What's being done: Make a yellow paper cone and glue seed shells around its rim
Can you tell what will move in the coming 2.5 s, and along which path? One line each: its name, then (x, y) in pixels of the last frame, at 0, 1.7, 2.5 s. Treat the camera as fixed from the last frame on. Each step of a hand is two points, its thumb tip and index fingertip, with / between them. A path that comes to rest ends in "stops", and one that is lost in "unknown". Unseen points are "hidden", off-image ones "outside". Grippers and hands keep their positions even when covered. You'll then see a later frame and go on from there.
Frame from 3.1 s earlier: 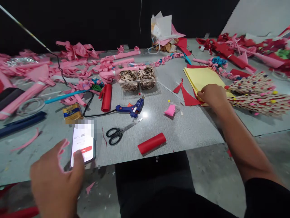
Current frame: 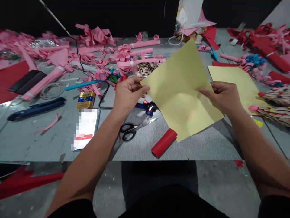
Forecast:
yellow paper sheet: (184, 92) (173, 97) (176, 83)
left hand: (150, 87)/(145, 81) (140, 75)/(134, 75) (143, 85)/(136, 67)
right hand: (200, 89)/(202, 93) (188, 97)/(192, 83) (213, 82)/(213, 81)

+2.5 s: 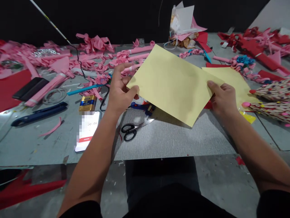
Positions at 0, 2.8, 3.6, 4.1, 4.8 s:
yellow paper sheet: (172, 85) (171, 107) (173, 119) (172, 111) (158, 126)
left hand: (142, 88)/(135, 72) (145, 86)/(139, 89) (170, 113)/(171, 116) (173, 114)/(174, 113) (167, 114)/(168, 116)
right hand: (206, 83)/(205, 82) (197, 92)/(201, 89) (183, 120)/(176, 121) (178, 127)/(179, 133) (167, 122)/(168, 125)

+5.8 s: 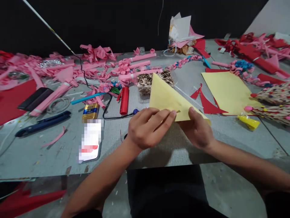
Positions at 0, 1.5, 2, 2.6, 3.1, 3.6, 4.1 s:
yellow paper sheet: (170, 102) (176, 105) (184, 113) (188, 112) (189, 114) (188, 114) (193, 114)
left hand: (168, 117)/(176, 113) (172, 130)/(186, 125) (156, 107)/(171, 92) (164, 118)/(164, 104) (167, 115)/(165, 110) (165, 119)/(167, 109) (163, 115)/(170, 103)

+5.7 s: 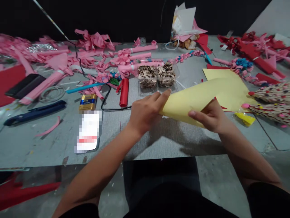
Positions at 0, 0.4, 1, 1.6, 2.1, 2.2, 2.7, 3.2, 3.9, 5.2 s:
yellow paper sheet: (190, 103) (171, 76) (160, 74) (169, 82) (172, 84) (172, 85) (174, 87) (174, 88) (179, 91) (178, 92)
black-handled scissors: (139, 128) (139, 128) (136, 137) (174, 141) (184, 146) (190, 146) (189, 147) (188, 132) (187, 126) (188, 126)
left hand: (161, 104)/(168, 90) (158, 97)/(155, 82) (142, 88)/(141, 73) (149, 92)/(150, 80) (150, 94)/(153, 80) (150, 94)/(153, 80) (152, 96)/(155, 81) (151, 97)/(155, 82) (153, 99)/(157, 82) (153, 100)/(159, 83)

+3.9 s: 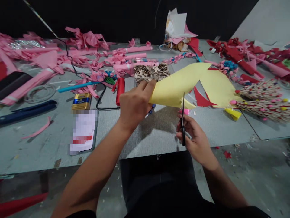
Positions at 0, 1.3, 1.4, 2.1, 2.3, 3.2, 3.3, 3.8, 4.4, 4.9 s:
yellow paper sheet: (174, 88) (174, 89) (174, 89) (175, 87) (175, 87) (182, 89) (181, 88) (185, 93) (187, 100) (187, 97)
black-handled scissors: (183, 121) (184, 121) (184, 121) (185, 120) (185, 120) (189, 120) (188, 119) (191, 123) (196, 124) (196, 125)
left hand: (150, 96)/(154, 80) (150, 98)/(155, 81) (150, 98)/(156, 81) (150, 97)/(155, 80) (149, 96)/(155, 79) (150, 95)/(160, 79) (150, 95)/(161, 78) (152, 96)/(167, 81) (156, 98)/(171, 88) (159, 98)/(166, 81)
right hand: (174, 132)/(178, 116) (176, 129)/(180, 117) (177, 128)/(180, 118) (181, 128)/(180, 121) (182, 129)/(180, 122) (181, 130)/(182, 124) (181, 130)/(182, 124) (186, 131)/(183, 125) (191, 130)/(186, 126) (188, 131)/(186, 126)

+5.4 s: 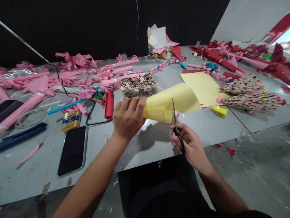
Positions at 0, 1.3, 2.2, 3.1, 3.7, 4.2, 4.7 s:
yellow paper sheet: (169, 103) (171, 104) (164, 104) (168, 109) (170, 109) (170, 108) (171, 105)
left hand: (144, 107)/(145, 98) (142, 107)/(147, 90) (147, 109)/(148, 91) (143, 108)/(148, 97) (143, 108)/(149, 96) (144, 113)/(149, 103) (143, 110)/(150, 90)
right hand: (169, 135)/(170, 129) (169, 136)/(177, 131) (167, 139)/(175, 130) (167, 143)/(173, 133) (169, 138)/(176, 134) (170, 137)/(176, 131) (168, 141)/(175, 133)

